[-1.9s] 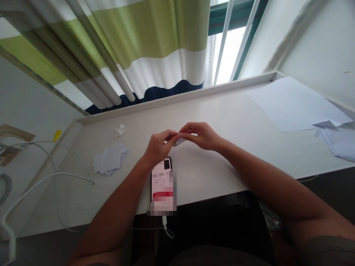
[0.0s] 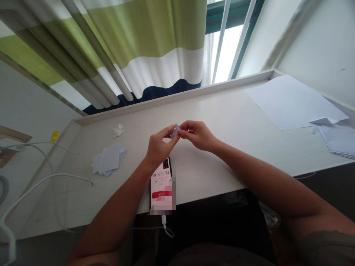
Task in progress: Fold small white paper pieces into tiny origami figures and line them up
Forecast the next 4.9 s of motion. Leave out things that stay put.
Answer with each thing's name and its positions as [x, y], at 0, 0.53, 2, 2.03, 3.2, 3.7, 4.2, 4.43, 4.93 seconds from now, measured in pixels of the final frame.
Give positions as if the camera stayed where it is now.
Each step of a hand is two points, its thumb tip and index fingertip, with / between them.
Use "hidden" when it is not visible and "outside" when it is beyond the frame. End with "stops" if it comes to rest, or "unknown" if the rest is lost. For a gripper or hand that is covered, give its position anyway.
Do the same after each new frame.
small folded white paper piece: [175, 133] [181, 135] [180, 139] [180, 138] [174, 133] [173, 133] [179, 136] [180, 131] [180, 131]
left hand: [182, 135]/[180, 127] [185, 136]/[183, 130] [184, 135]/[183, 136] [184, 135]/[182, 136] [179, 130]/[177, 129] [180, 129]/[177, 132] [183, 132]/[186, 137] [182, 131]/[183, 132] [182, 134]/[183, 129]
right hand: [175, 133]/[178, 133] [174, 132]/[177, 130] [177, 129]/[176, 134] [177, 128]/[176, 134] [176, 134]/[176, 133] [175, 134]/[176, 133] [177, 128]/[180, 131] [180, 123]/[182, 127] [175, 131]/[184, 124]

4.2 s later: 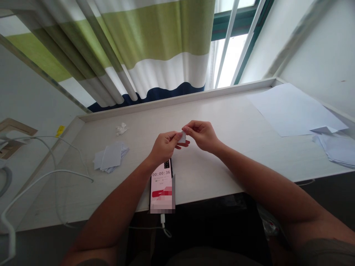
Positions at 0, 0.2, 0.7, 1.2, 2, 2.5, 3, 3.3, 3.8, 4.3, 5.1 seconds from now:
small folded white paper piece: [182, 137] [183, 132] [183, 132] [184, 131] [182, 135] [178, 135] [177, 136] [176, 136] [175, 139] [175, 139] [179, 138]
left hand: [186, 133]/[188, 138] [185, 132]/[185, 133] [185, 135]/[186, 130] [188, 137]/[185, 132] [185, 133]/[183, 135] [182, 131]/[179, 134] [180, 131]/[179, 134] [181, 132]/[180, 135] [180, 132]/[180, 136] [179, 133]/[181, 138] [182, 131]/[186, 136]
right hand: [181, 128]/[183, 132] [184, 124]/[185, 128] [179, 131]/[187, 126] [181, 132]/[186, 128] [181, 132]/[182, 133] [179, 138]/[177, 135] [180, 140]/[177, 138] [180, 142]/[178, 141] [181, 140]/[176, 141] [181, 142]/[177, 144] [182, 135]/[180, 132]

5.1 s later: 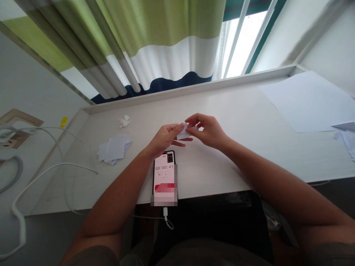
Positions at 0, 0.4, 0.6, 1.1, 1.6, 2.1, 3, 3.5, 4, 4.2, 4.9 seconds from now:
small folded white paper piece: [184, 132] [184, 129] [185, 128] [186, 126] [186, 122] [188, 130] [185, 124] [186, 128] [186, 124] stops
left hand: [187, 124]/[191, 130] [187, 125]/[190, 127] [187, 125]/[188, 126] [183, 125]/[183, 119] [188, 125]/[187, 118] [189, 125]/[185, 126] [185, 123]/[178, 120] [190, 125]/[185, 127] [187, 135]/[190, 123] [189, 132]/[189, 124] [187, 125]/[182, 118]
right hand: [186, 129]/[184, 125] [185, 125]/[188, 126] [185, 123]/[190, 127] [184, 120]/[190, 127] [184, 122]/[189, 121] [184, 127]/[186, 128] [184, 127]/[188, 123] [184, 128]/[187, 123] [188, 125]/[188, 125] [188, 125]/[188, 124] [186, 125]/[190, 118]

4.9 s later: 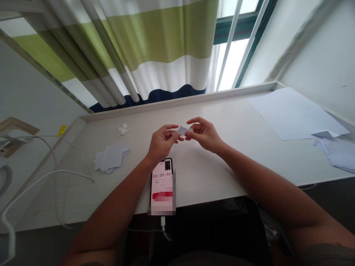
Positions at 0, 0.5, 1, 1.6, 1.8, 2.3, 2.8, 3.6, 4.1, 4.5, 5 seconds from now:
small folded white paper piece: [183, 131] [180, 133] [180, 134] [179, 131] [178, 131] [178, 130] [176, 131] [179, 131] [182, 135] [181, 135] [181, 138]
left hand: [184, 133]/[180, 127] [185, 134]/[180, 132] [185, 135]/[181, 133] [183, 132]/[179, 131] [183, 131]/[178, 131] [182, 132]/[178, 131] [180, 130]/[177, 131] [181, 132]/[179, 132] [182, 135]/[183, 134] [182, 136]/[182, 133] [184, 135]/[181, 137]
right hand: [183, 134]/[187, 126] [183, 133]/[185, 134] [183, 133]/[185, 135] [185, 132]/[184, 132] [185, 131]/[184, 132] [185, 132]/[183, 129] [184, 134]/[183, 135] [185, 133]/[185, 132] [185, 132]/[186, 134] [183, 136]/[184, 136] [182, 142]/[180, 138]

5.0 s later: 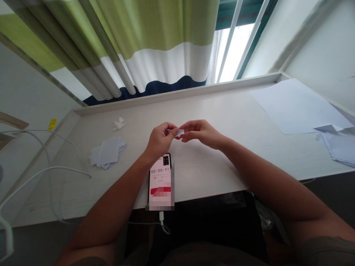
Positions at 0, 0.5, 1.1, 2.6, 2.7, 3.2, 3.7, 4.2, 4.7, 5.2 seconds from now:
small folded white paper piece: [179, 133] [178, 132] [177, 129] [180, 126] [181, 124] [181, 125] [180, 125] [179, 125] [179, 130] [179, 126]
left hand: [182, 130]/[179, 132] [185, 131]/[182, 131] [184, 130]/[181, 129] [182, 127]/[173, 121] [181, 128]/[171, 123] [179, 125]/[178, 125] [179, 124]/[176, 127] [178, 123]/[173, 122] [178, 131]/[173, 127] [178, 125]/[175, 124]
right hand: [180, 136]/[179, 133] [181, 128]/[182, 131] [181, 129]/[181, 132] [182, 127]/[184, 129] [183, 126]/[185, 127] [185, 123]/[186, 127] [185, 124]/[185, 128] [186, 125]/[184, 130] [184, 130]/[182, 133] [185, 126]/[183, 127]

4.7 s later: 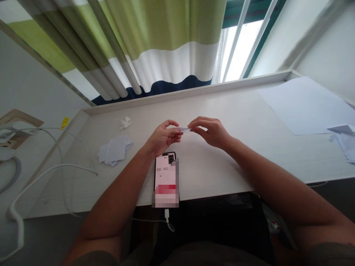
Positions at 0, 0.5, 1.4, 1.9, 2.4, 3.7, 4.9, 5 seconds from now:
small folded white paper piece: [184, 129] [185, 125] [188, 125] [187, 128] [186, 127] [188, 127] stops
left hand: [183, 130]/[179, 126] [184, 124]/[180, 123] [184, 130]/[183, 128] [187, 131]/[186, 131] [186, 130]/[184, 133] [188, 134]/[187, 130] [191, 134]/[189, 134] [190, 134]/[188, 131]

